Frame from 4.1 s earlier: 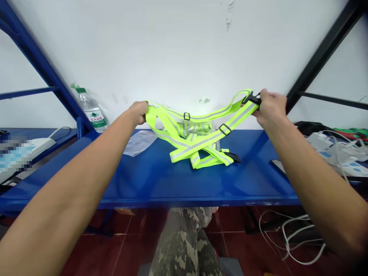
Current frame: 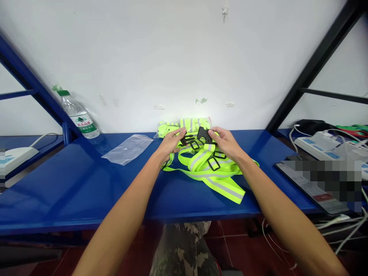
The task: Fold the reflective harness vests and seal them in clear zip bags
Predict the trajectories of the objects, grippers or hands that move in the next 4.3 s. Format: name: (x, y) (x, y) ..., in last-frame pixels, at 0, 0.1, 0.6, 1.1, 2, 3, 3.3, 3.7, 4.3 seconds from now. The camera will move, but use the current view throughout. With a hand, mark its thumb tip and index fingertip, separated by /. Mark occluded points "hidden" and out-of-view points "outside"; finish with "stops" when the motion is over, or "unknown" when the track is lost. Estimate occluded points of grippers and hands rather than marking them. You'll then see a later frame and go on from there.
neon yellow reflective harness vest: (206, 163) (206, 163) (206, 164) (206, 165) (206, 167) (206, 167) (206, 167) (207, 169) (212, 155)
left hand: (189, 131)/(188, 129) (189, 131)/(188, 131) (182, 132)/(183, 130) (182, 134)/(187, 134) (186, 136)/(183, 137) (189, 135)/(184, 131) (190, 136)/(185, 132) (195, 154)/(194, 136) (181, 120)/(174, 128)
right hand: (207, 132)/(205, 135) (206, 134)/(205, 135) (207, 136)/(208, 132) (210, 135)/(208, 133) (206, 139)/(205, 140) (204, 141)/(203, 146) (203, 142)/(201, 146) (210, 145)/(200, 133) (232, 131)/(236, 130)

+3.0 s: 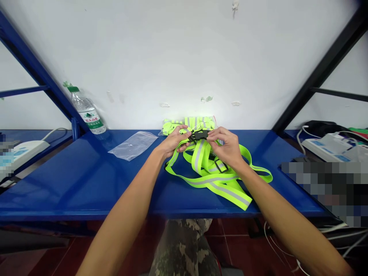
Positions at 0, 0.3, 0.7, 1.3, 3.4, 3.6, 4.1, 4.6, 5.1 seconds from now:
neon yellow reflective harness vest: (210, 165) (210, 165) (211, 167) (217, 153) (205, 174) (204, 177) (203, 160) (199, 155) (194, 156)
left hand: (194, 133)/(188, 129) (195, 133)/(190, 130) (200, 151)/(199, 134) (187, 118)/(180, 125) (190, 164)/(189, 152) (192, 170)/(192, 158) (190, 147)/(193, 146) (175, 151)/(176, 139) (171, 147)/(172, 134)
right hand: (209, 139)/(207, 144) (208, 140)/(206, 144) (215, 144)/(205, 131) (238, 129)/(242, 129) (236, 157)/(220, 153) (231, 169)/(216, 155) (227, 145)/(217, 145) (249, 135)/(242, 135) (235, 131)/(252, 134)

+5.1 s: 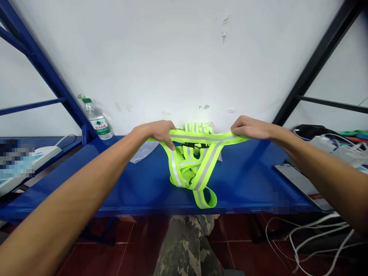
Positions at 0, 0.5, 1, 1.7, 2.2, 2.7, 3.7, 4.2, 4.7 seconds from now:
neon yellow reflective harness vest: (194, 157) (193, 72) (196, 150) (191, 151) (191, 157) (185, 155) (188, 160) stops
left hand: (174, 150)/(174, 139) (169, 56)/(158, 58) (173, 167)/(178, 155) (167, 153)/(170, 139) (175, 175)/(180, 155) (158, 166)/(170, 152) (182, 171)/(188, 158) (184, 173)/(190, 161) (187, 177)/(189, 169)
right hand: (228, 134)/(243, 137) (240, 46)/(245, 57) (236, 165)/(225, 156) (215, 168)/(210, 157) (215, 171)/(203, 162) (211, 172)/(197, 168) (199, 171)/(198, 162) (205, 172)/(197, 170) (202, 178)/(195, 175)

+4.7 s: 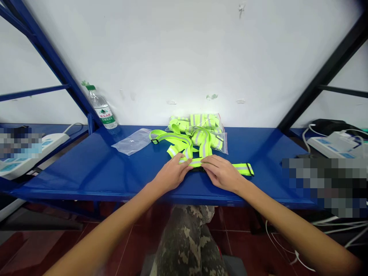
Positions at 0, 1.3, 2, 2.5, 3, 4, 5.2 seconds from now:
neon yellow reflective harness vest: (193, 152) (193, 152) (188, 149) (186, 148) (186, 150) (184, 148) (187, 153)
left hand: (191, 168)/(193, 160) (198, 170)/(204, 164) (198, 173)/(198, 173) (190, 166)/(193, 163) (195, 171)/(190, 166) (198, 162)/(191, 154) (193, 155)/(191, 160)
right hand: (206, 170)/(199, 167) (232, 155)/(232, 149) (204, 155)/(198, 152) (195, 165)/(192, 162) (206, 169)/(198, 161) (203, 162)/(197, 153) (198, 157)/(198, 162)

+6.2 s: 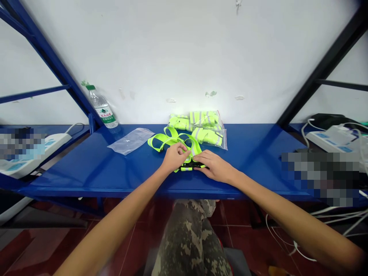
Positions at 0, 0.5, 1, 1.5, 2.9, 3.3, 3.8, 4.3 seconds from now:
neon yellow reflective harness vest: (184, 150) (181, 147) (182, 150) (183, 147) (189, 145) (184, 143) (188, 147) (188, 149)
left hand: (191, 152)/(186, 153) (191, 152)/(189, 157) (181, 145)/(180, 146) (182, 151)/(191, 146) (183, 136)/(182, 151) (177, 135)/(182, 148) (184, 142)/(185, 145) (182, 144)/(179, 138)
right hand: (196, 169)/(191, 163) (193, 158)/(193, 158) (190, 157)/(189, 149) (192, 167)/(188, 160) (194, 153)/(195, 144) (186, 147)/(188, 152) (186, 141)/(190, 151) (188, 166)/(185, 152)

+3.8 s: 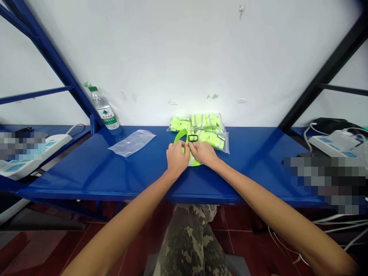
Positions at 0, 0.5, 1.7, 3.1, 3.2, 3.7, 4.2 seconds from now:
neon yellow reflective harness vest: (190, 150) (189, 152) (188, 151) (179, 145) (178, 144) (176, 140) (186, 136)
clear plastic zip bag: (132, 143) (132, 143) (132, 143) (132, 143) (132, 143) (132, 143) (146, 145)
left hand: (186, 145)/(187, 148) (184, 146)/(181, 141) (182, 138)/(183, 133) (175, 131)/(178, 138) (174, 130)/(177, 138) (161, 131)/(162, 131) (168, 143)/(167, 138)
right hand: (188, 143)/(191, 153) (190, 170)/(187, 154) (190, 152)/(189, 146) (172, 152)/(173, 140) (172, 152)/(174, 138) (176, 144)/(177, 136) (182, 138)/(188, 129)

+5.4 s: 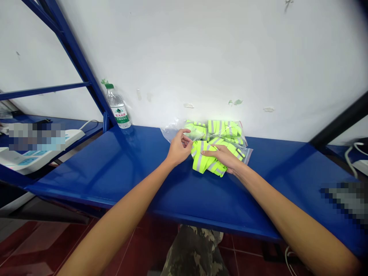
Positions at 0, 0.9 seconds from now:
clear plastic zip bag: (181, 132) (190, 132)
left hand: (191, 143)/(191, 133) (201, 151)/(205, 140)
right hand: (202, 153)/(201, 148) (204, 149)/(211, 142)

